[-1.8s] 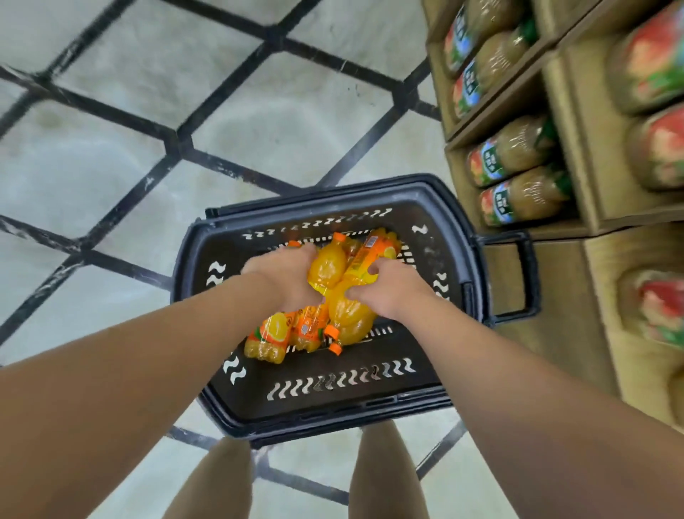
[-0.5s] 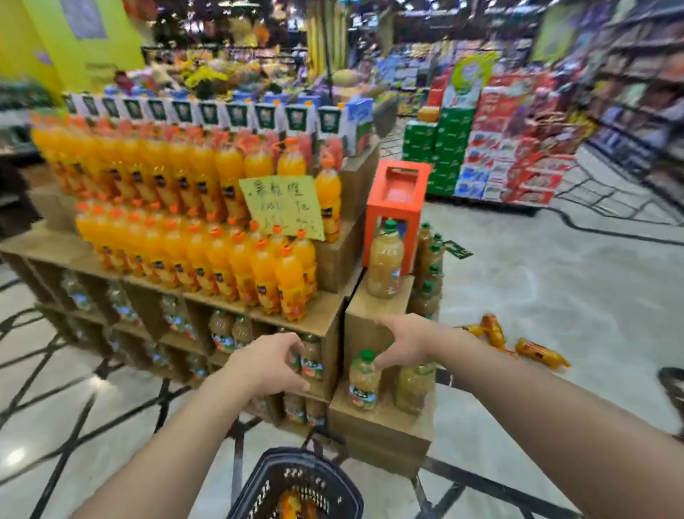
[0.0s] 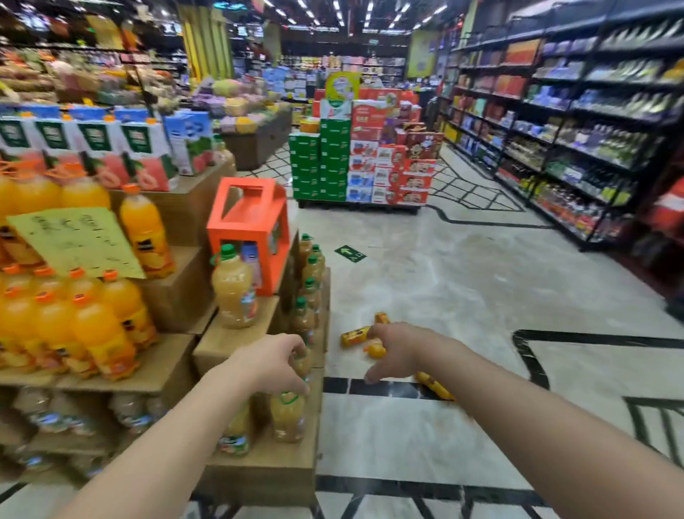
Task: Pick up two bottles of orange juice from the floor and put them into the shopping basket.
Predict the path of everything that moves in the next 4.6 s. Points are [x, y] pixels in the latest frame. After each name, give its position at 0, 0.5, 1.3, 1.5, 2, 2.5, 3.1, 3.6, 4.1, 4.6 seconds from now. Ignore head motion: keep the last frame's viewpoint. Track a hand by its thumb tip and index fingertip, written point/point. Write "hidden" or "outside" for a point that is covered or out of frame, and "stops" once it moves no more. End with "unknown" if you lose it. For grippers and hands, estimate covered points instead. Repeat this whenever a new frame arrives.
orange juice bottle: hidden [464, 396] [464, 396] [464, 396] [464, 396] [464, 396] [461, 393] [461, 395] [458, 387] [473, 378]
left hand: [312, 392]/[307, 356] [458, 342]/[450, 318] [503, 279]/[501, 269] [516, 273]/[511, 266] [528, 272]/[518, 269] [485, 325]/[477, 322] [455, 373]/[448, 370] [446, 376]/[439, 376] [441, 373]/[419, 386] [447, 375]/[423, 369]
right hand: [365, 379]/[370, 336] [500, 334]/[504, 308] [525, 281]/[533, 275] [528, 275]/[533, 270] [525, 270]/[529, 273] [489, 329]/[499, 335] [457, 383]/[472, 383] [452, 383]/[463, 381] [450, 373]/[460, 372] [460, 363]/[469, 361]

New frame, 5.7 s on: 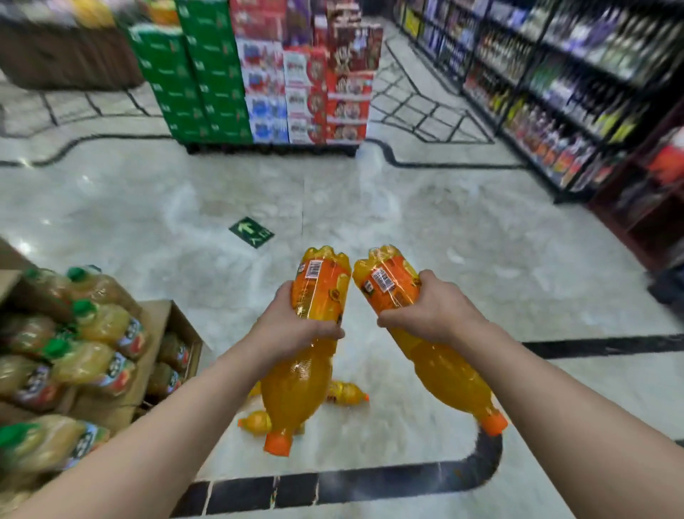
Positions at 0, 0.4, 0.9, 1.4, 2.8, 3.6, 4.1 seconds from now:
orange juice bottle: [305, 345] [189, 358] outside hidden hidden hidden outside
orange juice bottle: [425, 337] [347, 285] [133, 518] hidden hidden hidden outside
left hand: [343, 331]/[305, 288] [248, 308]/[181, 274] outside unknown
right hand: [375, 317]/[411, 286] [266, 271]/[311, 217] outside/[41, 432] unknown

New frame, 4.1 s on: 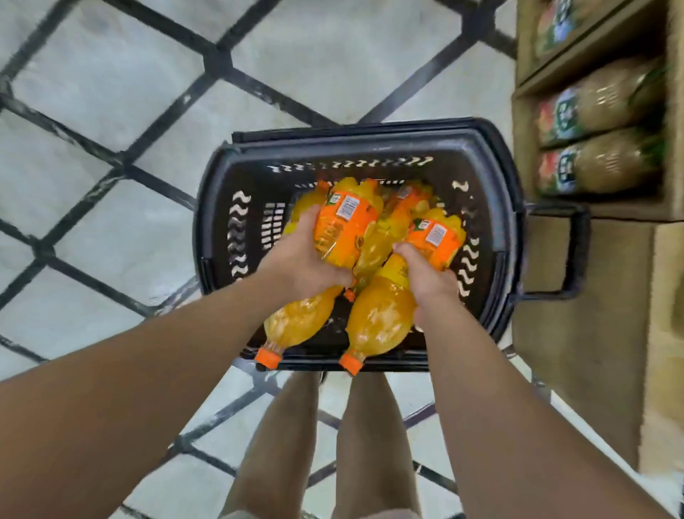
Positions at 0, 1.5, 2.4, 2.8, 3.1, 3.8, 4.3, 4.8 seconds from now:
orange juice bottle: [321, 268] [335, 233] hidden hidden hidden hidden hidden hidden
left hand: [355, 279]/[316, 202] [357, 263]/[348, 209] unknown
right hand: [392, 242]/[426, 267] [394, 250]/[424, 235] unknown

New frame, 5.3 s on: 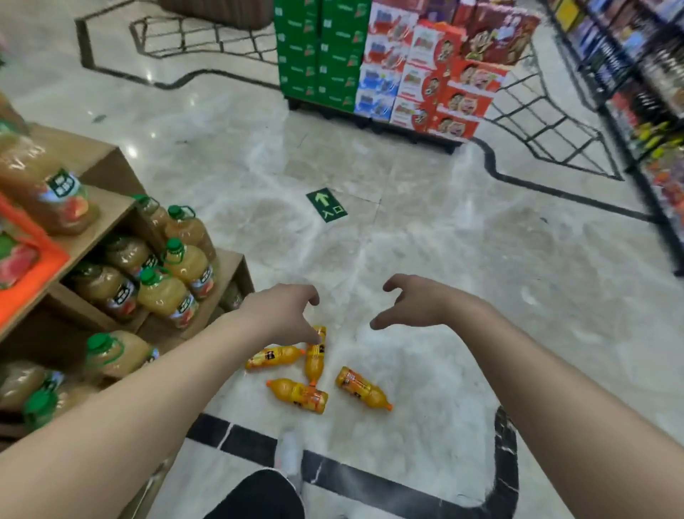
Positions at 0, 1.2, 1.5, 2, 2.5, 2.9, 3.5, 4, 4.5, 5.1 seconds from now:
orange juice bottle: [298, 395] [298, 395] [298, 395] [298, 395] [297, 400] [293, 404] [292, 391] [286, 320] [214, 239] [70, 217]
orange juice bottle: [363, 388] [363, 388] [363, 388] [359, 386] [342, 383] [331, 383] [340, 366] [346, 301] [327, 215] [238, 124]
left hand: [324, 339]/[319, 300] [333, 372]/[326, 364] [333, 382]/[326, 374] [316, 387]/[311, 379] [309, 386]/[289, 401] [307, 379]/[286, 401] [304, 366]/[282, 375] [305, 303]/[279, 296] [243, 222]/[194, 206] [126, 161]/outside
right hand: [369, 324]/[385, 288] [356, 379]/[366, 364] [352, 396]/[361, 372] [347, 394]/[353, 369] [330, 383]/[335, 360] [317, 381]/[326, 359] [321, 361]/[330, 340] [320, 296]/[328, 271] [280, 213]/[294, 174] [161, 145]/[139, 77]

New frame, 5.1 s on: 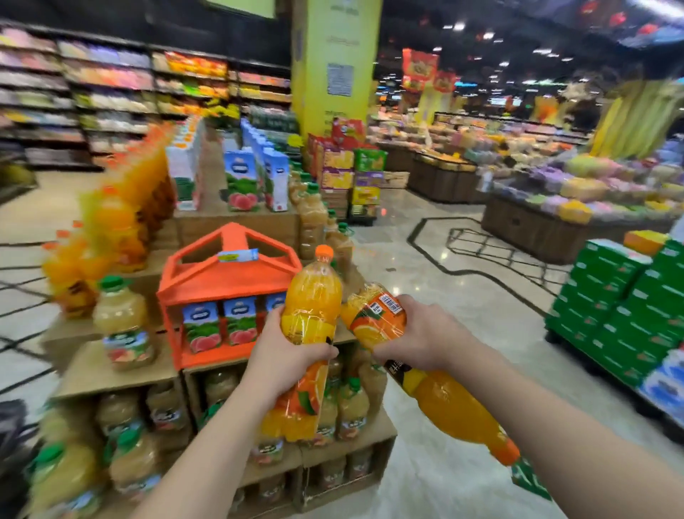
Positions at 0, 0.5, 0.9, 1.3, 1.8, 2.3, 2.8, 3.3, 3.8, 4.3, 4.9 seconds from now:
orange juice bottle: [305, 348] [99, 423] outside outside outside outside outside outside outside outside outside
orange juice bottle: [425, 369] [239, 373] outside outside outside outside outside outside outside outside outside
left hand: [342, 352]/[293, 308] [141, 404]/[48, 380] outside outside outside outside outside outside outside outside outside
right hand: [366, 356]/[390, 307] [165, 394]/[200, 314] outside outside outside outside outside outside outside outside outside

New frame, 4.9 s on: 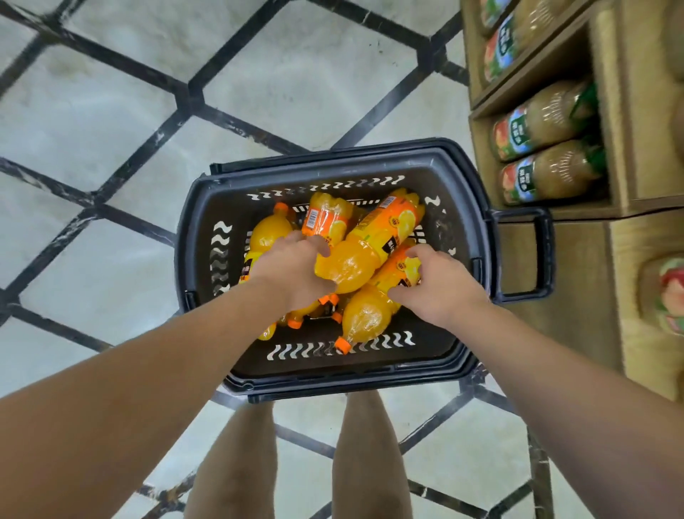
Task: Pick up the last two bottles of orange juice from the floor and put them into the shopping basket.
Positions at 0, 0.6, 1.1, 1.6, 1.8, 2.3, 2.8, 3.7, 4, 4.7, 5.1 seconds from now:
orange juice bottle: [383, 294] outside hidden hidden hidden hidden hidden hidden hidden hidden hidden

